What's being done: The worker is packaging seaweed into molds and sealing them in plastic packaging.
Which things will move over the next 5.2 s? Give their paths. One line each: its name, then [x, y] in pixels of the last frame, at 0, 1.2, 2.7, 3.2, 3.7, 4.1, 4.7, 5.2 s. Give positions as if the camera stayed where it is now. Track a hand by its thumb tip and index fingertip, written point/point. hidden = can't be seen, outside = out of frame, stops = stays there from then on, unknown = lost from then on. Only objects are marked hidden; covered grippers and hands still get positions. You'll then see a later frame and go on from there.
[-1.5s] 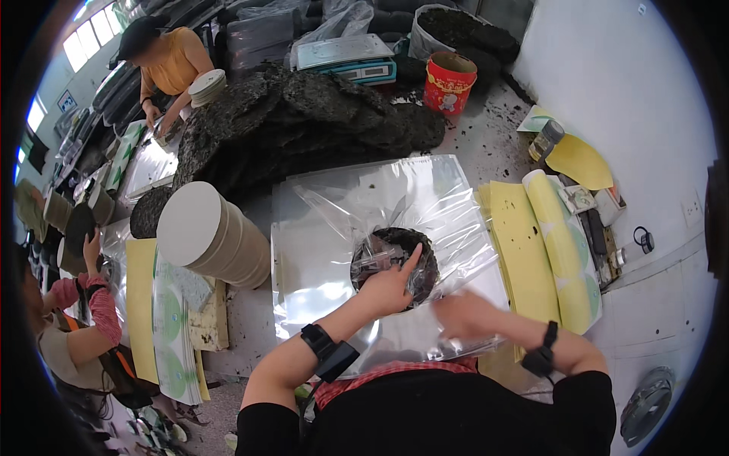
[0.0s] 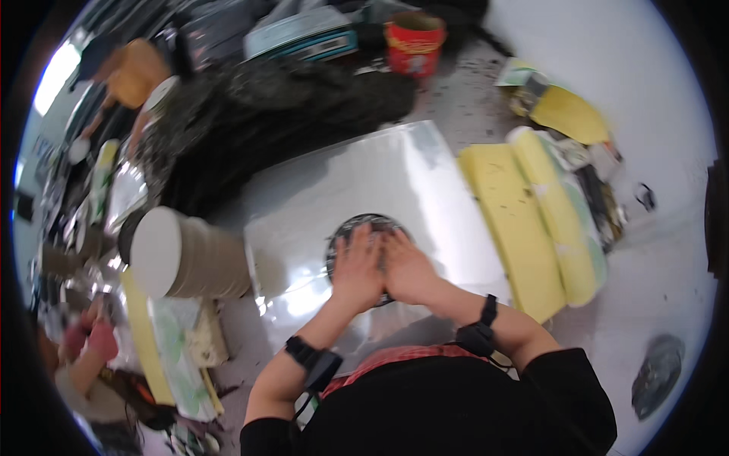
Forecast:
metal ring mold: [369, 259] [369, 259] [250, 267] [367, 267] [385, 241] [383, 235] [325, 343] [357, 257]
round dried seaweed cake: [369, 259] [358, 262] [353, 262] hidden hidden hidden hidden hidden
clear plastic wrapping sheet: [369, 256] [361, 262] [353, 262] hidden hidden hidden hidden hidden
clear plastic wrapping sheet: hidden hidden hidden [353, 250] [354, 251] [355, 250] [333, 292] [355, 252]
round green label: hidden [656, 213] [352, 262] hidden hidden hidden hidden hidden
left hand: [374, 271]/[371, 237] [367, 270]/[358, 237] [214, 242]/[214, 237] [310, 345]/[303, 341] [323, 360]/[317, 358] [321, 358]/[323, 347] [284, 282]/[283, 280] [309, 318]/[311, 304]
right hand: [381, 276]/[377, 251] [628, 221]/[618, 207] [373, 263]/[369, 253] [393, 255]/[387, 216] [419, 235]/[404, 201] [418, 230]/[402, 196] [358, 313]/[345, 285] [410, 344]/[393, 327]

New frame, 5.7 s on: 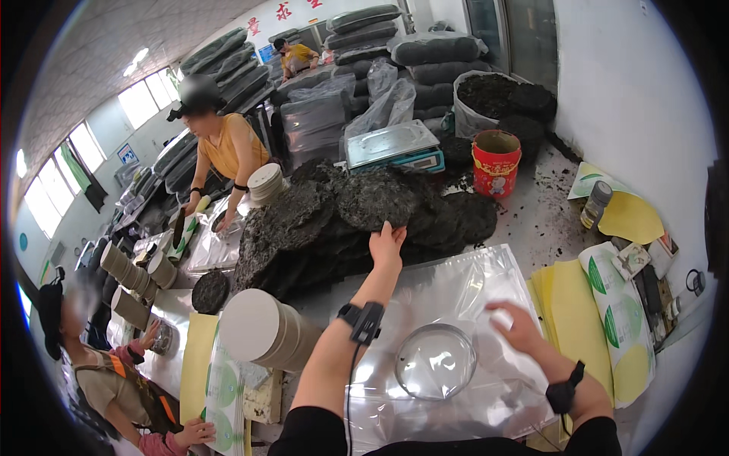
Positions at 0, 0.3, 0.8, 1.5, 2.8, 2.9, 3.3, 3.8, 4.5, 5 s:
round dried seaweed cake: [377, 199] [432, 243] [402, 299] [448, 310] [438, 359] [436, 360] [437, 356] [442, 351] [436, 358] [440, 358]
left hand: [389, 220]/[392, 222] [413, 279]/[417, 277] [377, 340]/[385, 336] [276, 339]/[269, 314] [412, 353]/[405, 327] [410, 354]/[404, 328] [438, 388]/[441, 331] [445, 379]/[447, 355] [420, 328]/[429, 316] [391, 318]/[392, 296]
right hand: [494, 321]/[492, 305] [512, 219]/[505, 223] [523, 249]/[525, 241] [491, 293]/[488, 279] [468, 346]/[475, 317] [467, 346]/[471, 316] [449, 385]/[440, 341] [443, 370]/[434, 335] [427, 349]/[425, 328] [434, 375]/[424, 341]

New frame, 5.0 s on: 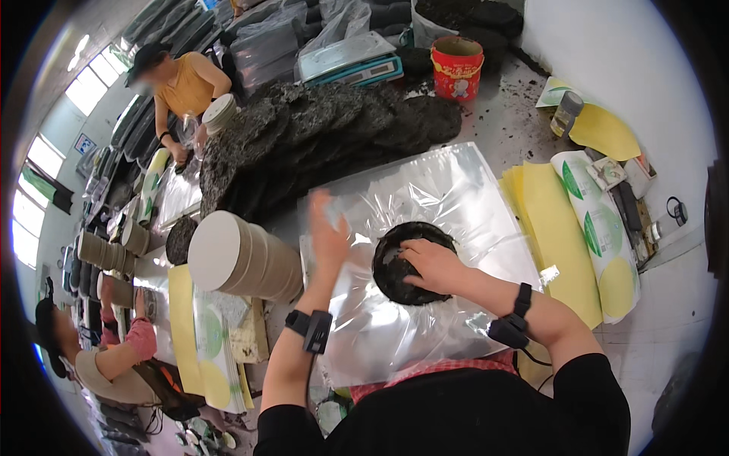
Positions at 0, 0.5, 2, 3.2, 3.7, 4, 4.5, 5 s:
round dried seaweed cake: [415, 263] [418, 258] [413, 272] [405, 275] [405, 271] [396, 275] [407, 269] [409, 267]
clear plastic wrapping sheet: [415, 264] [415, 279] [409, 264] [407, 278] [401, 270] [391, 275] [409, 268] [413, 266]
round green label: hidden hidden hidden [596, 229] [606, 234] [594, 222] [398, 266] [400, 268]
left hand: [358, 228]/[355, 205] [364, 345]/[357, 324] [392, 285]/[377, 259] [409, 281]/[407, 249] [406, 282]/[404, 250] [405, 281]/[401, 249] [423, 285]/[419, 255] [408, 278]/[410, 251]
right hand: [412, 286]/[395, 250] [416, 287]/[389, 253] [415, 282]/[407, 271] [416, 283]/[412, 258] [584, 246]/[592, 238] [607, 229]/[610, 226] [422, 303]/[420, 255] [390, 293]/[381, 263]

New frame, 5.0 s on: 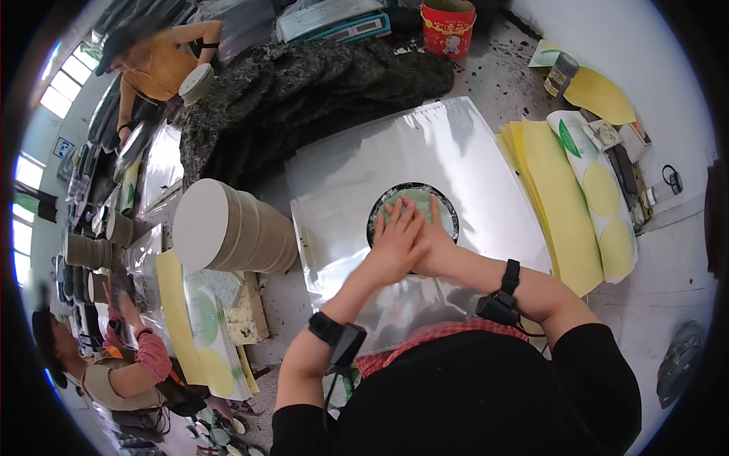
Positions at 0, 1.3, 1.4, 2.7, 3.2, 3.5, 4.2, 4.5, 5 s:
metal ring mold: [412, 226] [423, 226] [432, 210] stops
round dried seaweed cake: hidden hidden hidden [277, 74] [247, 87] [343, 130] [493, 132] [500, 154] [444, 168]
clear plastic wrapping sheet: hidden [408, 209] [408, 206] [415, 226] stops
round cardboard disc: [200, 223] [200, 223] [200, 223] [200, 223] [200, 223] [200, 223] [295, 149] [415, 201] hidden
left hand: [412, 237]/[412, 208] [368, 331]/[361, 328] [363, 316]/[362, 309] [308, 181]/[313, 174] [249, 118]/[246, 124] [323, 173]/[312, 154] [305, 200]/[311, 160] [435, 222]/[434, 185] [403, 194]/[401, 179]
right hand: [392, 254]/[382, 223] [457, 216]/[443, 184] [464, 204]/[448, 173] [460, 300]/[445, 279] [452, 174]/[447, 139] [375, 117]/[394, 72] [527, 146]/[514, 137] [535, 166]/[532, 154] [489, 161]/[495, 128]

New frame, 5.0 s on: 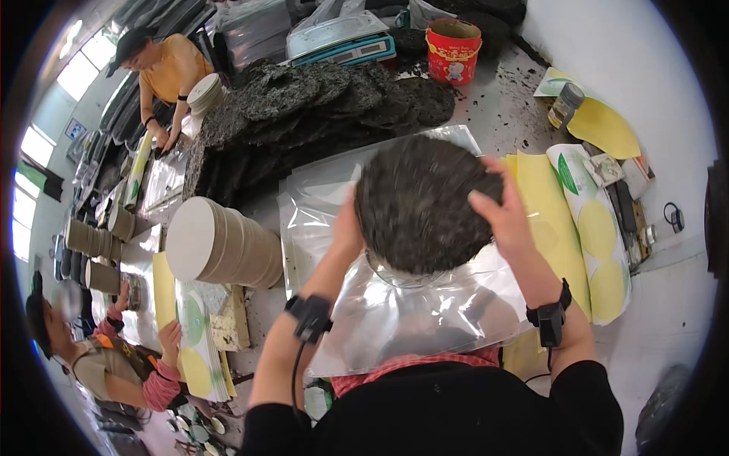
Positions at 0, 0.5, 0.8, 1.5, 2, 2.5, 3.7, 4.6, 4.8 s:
round dried seaweed cake: [426, 205] [407, 244] [411, 242] [410, 241] [410, 243] [414, 253] [411, 263] [413, 267] [406, 269]
clear plastic wrapping sheet: [404, 268] [404, 268] [404, 268] [404, 268] [404, 268] [407, 260] [435, 257] [393, 243] [390, 258]
left hand: [388, 225]/[389, 209] [381, 245]/[377, 214] [409, 279]/[410, 217] [383, 247]/[382, 241] [358, 193]/[358, 187] [378, 325]/[383, 305] [420, 292]/[431, 248] [384, 249]/[356, 218] [387, 256]/[376, 236]
right hand: [473, 201]/[483, 166] [424, 247]/[418, 233] [420, 271]/[406, 232] [412, 272]/[391, 223] [406, 271]/[391, 226] [403, 276]/[397, 231] [459, 341]/[445, 327] [408, 253]/[416, 225] [393, 273]/[405, 241]

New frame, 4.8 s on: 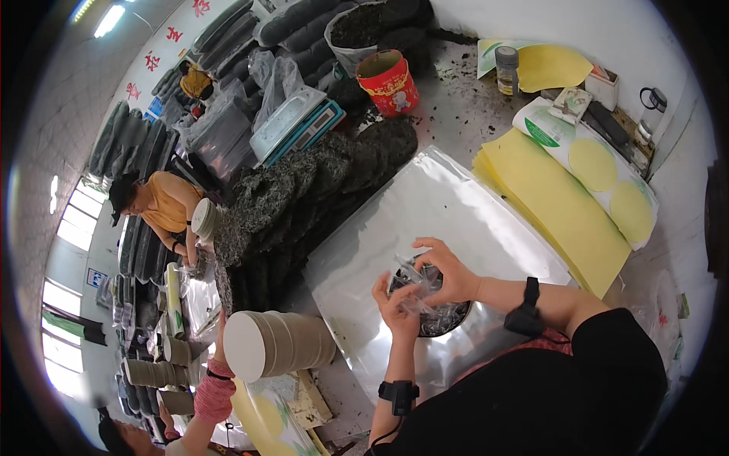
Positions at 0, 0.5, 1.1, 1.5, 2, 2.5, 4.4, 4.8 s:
clear plastic wrapping sheet: hidden hidden [433, 276] [433, 276] [433, 276] [433, 276] [427, 273] [417, 281]
round green label: [549, 128] [549, 128] [547, 128] [451, 210] [422, 305] [424, 303] hidden hidden
left hand: [413, 293]/[395, 281] [429, 301]/[419, 269] [436, 309]/[424, 278] [437, 298]/[416, 269] [432, 303]/[418, 279] [417, 297]/[403, 276] [373, 216]/[364, 215] [369, 230]/[362, 222]
right hand: [423, 306]/[421, 275] [437, 296]/[428, 286] [545, 143]/[545, 131] [480, 237]/[474, 218] [417, 318]/[403, 285] [421, 329]/[402, 307] [452, 263]/[445, 233] [450, 281]/[443, 247]

